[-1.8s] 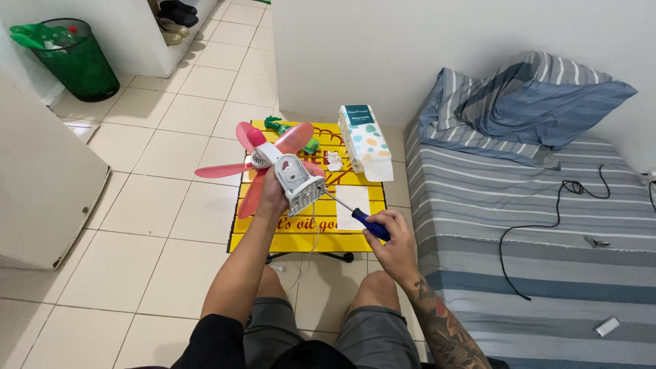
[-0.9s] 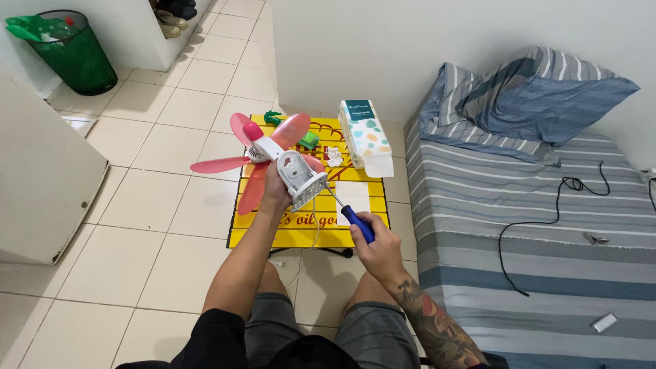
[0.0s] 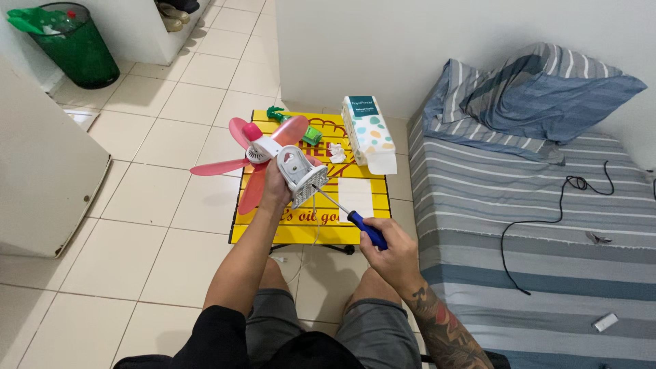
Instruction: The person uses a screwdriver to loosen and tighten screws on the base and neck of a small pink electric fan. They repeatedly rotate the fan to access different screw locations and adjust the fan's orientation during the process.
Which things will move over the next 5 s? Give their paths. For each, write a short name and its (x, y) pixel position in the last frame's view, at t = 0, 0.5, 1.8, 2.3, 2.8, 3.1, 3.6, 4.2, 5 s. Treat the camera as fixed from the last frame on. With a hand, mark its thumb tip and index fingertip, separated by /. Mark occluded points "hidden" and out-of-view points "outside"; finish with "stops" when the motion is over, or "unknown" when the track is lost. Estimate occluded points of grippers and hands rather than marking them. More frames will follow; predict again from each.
small white clip fan with pink blades: (264, 147) (269, 141) (269, 136) (267, 136) (266, 130) (282, 129) (293, 141) (300, 145) (300, 146)
blue-handled screwdriver: (355, 217) (346, 209) (345, 213) (345, 215) (377, 225) (356, 206) (343, 211) (338, 207) (330, 205)
left hand: (285, 150)/(303, 154) (293, 150)/(309, 152) (305, 155)/(309, 153) (305, 158)/(307, 156) (303, 173)/(303, 159) (307, 188)/(308, 168) (314, 198)/(311, 183) stops
right hand: (363, 234)/(368, 221) (351, 227)/(355, 212) (351, 225)/(357, 218) (354, 225)/(356, 219) (387, 235)/(390, 224) (363, 220)/(369, 206) (350, 221)/(355, 210) (345, 219)/(348, 205) (334, 218)/(336, 204)

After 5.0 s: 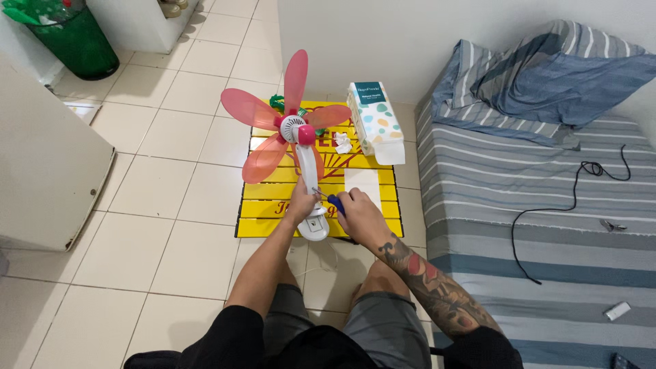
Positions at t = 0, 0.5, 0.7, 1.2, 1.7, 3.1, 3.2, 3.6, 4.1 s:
right hand: (338, 213)/(339, 199) (341, 210)/(343, 184) (336, 204)/(342, 186) (337, 206)/(342, 182) (334, 200)/(341, 182) (332, 200)/(342, 188) (332, 211)/(341, 185) (332, 201)/(344, 185) (333, 211)/(341, 184)

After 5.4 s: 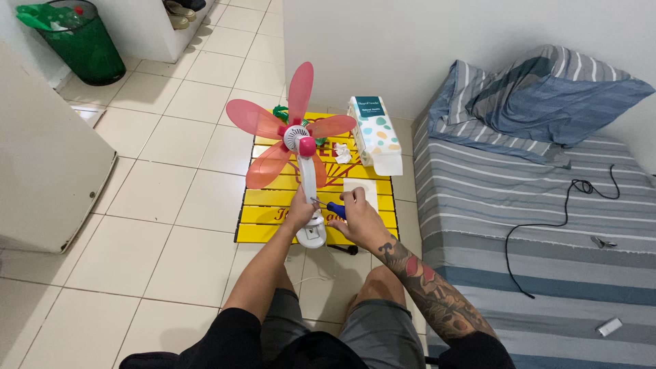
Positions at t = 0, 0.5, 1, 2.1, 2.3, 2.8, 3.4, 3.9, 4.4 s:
small white clip fan with pink blades: (303, 149) (303, 149) (303, 150) (303, 150) (303, 150) (303, 150) (303, 149) (292, 148) (273, 158)
blue-handled screwdriver: (332, 207) (333, 206) (333, 209) (332, 207) (332, 207) (332, 206) (332, 209) (351, 202) (377, 211)
left hand: (316, 203)/(313, 187) (317, 204)/(314, 186) (317, 204)/(314, 188) (316, 204)/(314, 187) (317, 204)/(314, 188) (317, 205)/(314, 186) (317, 204)/(315, 187) (314, 200)/(311, 185) (300, 171)/(310, 173)
right hand: (332, 224)/(344, 199) (339, 220)/(343, 196) (339, 218)/(342, 202) (337, 213)/(344, 200) (335, 221)/(341, 197) (335, 221)/(340, 195) (335, 213)/(343, 208) (358, 208)/(365, 200) (388, 220)/(392, 208)

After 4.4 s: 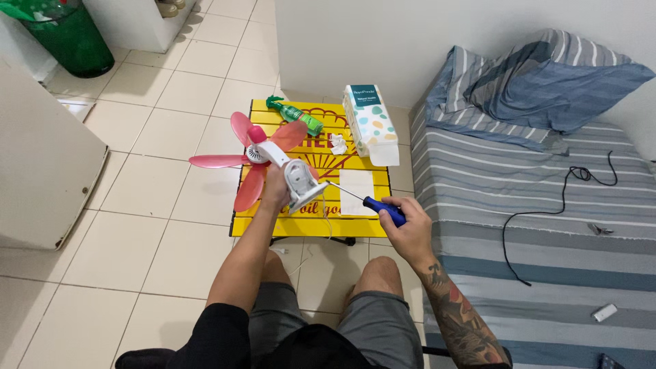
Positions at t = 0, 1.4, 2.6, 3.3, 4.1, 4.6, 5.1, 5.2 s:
small white clip fan with pink blades: (264, 150) (268, 143) (268, 133) (269, 133) (256, 115) (275, 124) (279, 121) (280, 121)
blue-handled screwdriver: (371, 203) (344, 207) (345, 207) (343, 210) (369, 204) (342, 204) stops
left hand: (293, 162)/(303, 164) (299, 152)/(308, 153) (304, 152)/(303, 150) (304, 154)/(301, 148) (296, 173)/(286, 151) (277, 156)/(294, 157) (286, 159)/(298, 163) (286, 159)/(299, 163)
right hand: (382, 211)/(387, 200) (350, 222)/(355, 207) (351, 220)/(356, 208) (353, 216)/(350, 213) (376, 215)/(380, 205) (348, 216)/(352, 201) stops

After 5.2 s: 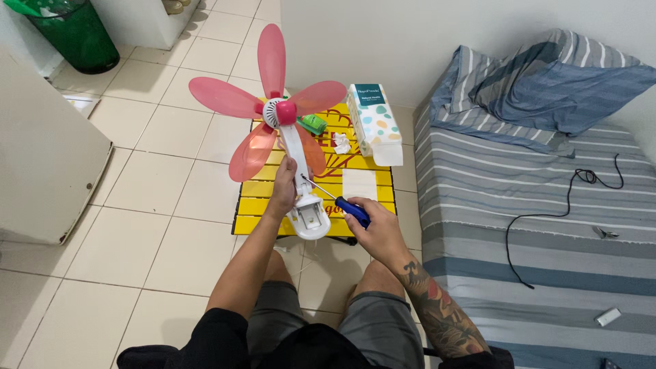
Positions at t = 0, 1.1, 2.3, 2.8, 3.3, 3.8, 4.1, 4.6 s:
small white clip fan with pink blades: (283, 120) (286, 121) (297, 124) (305, 128) (308, 131) (297, 134) (300, 135) (308, 145)
blue-handled screwdriver: (342, 203) (334, 194) (340, 193) (339, 197) (338, 203) (333, 215) (364, 187) (359, 186)
left hand: (289, 158)/(301, 162) (301, 163)/(306, 164) (309, 168)/(312, 162) (314, 172)/(311, 157) (316, 180)/(312, 162) (310, 186)/(306, 161) (309, 178)/(308, 163) (303, 174)/(316, 171)
right hand: (348, 216)/(352, 200) (343, 211)/(349, 191) (347, 204)/(356, 182) (343, 206)/(354, 191) (346, 206)/(354, 200) (340, 228)/(350, 217) (380, 197)/(387, 188) (373, 197)/(378, 185)

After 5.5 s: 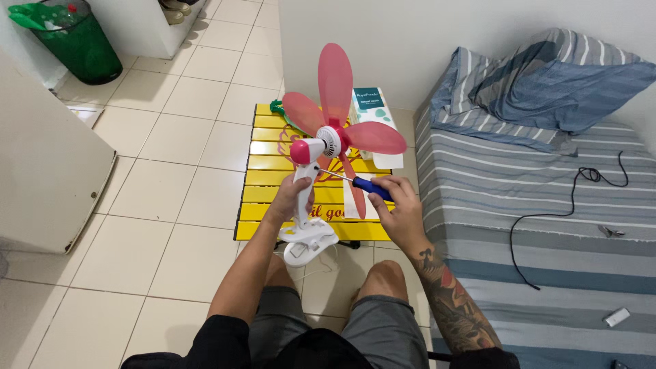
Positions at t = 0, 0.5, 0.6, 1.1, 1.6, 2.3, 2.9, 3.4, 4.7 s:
small white clip fan with pink blades: (313, 150) (312, 152) (313, 153) (314, 151) (315, 154) (313, 149) (313, 163) (323, 164) (319, 162)
left hand: (308, 181)/(317, 176) (314, 184)/(314, 177) (314, 186)/(313, 177) (312, 188)/(313, 174) (312, 191)/(314, 177) (319, 181)/(316, 168) (300, 160)/(324, 169) (321, 165)/(329, 171) (330, 171)/(322, 155)
right hand: (370, 195)/(374, 180) (362, 208)/(364, 187) (362, 207)/(364, 187) (364, 200)/(366, 186) (364, 205)/(363, 186) (367, 204)/(369, 186) (369, 194)/(373, 178) (363, 196)/(367, 177) (372, 188)/(362, 191)

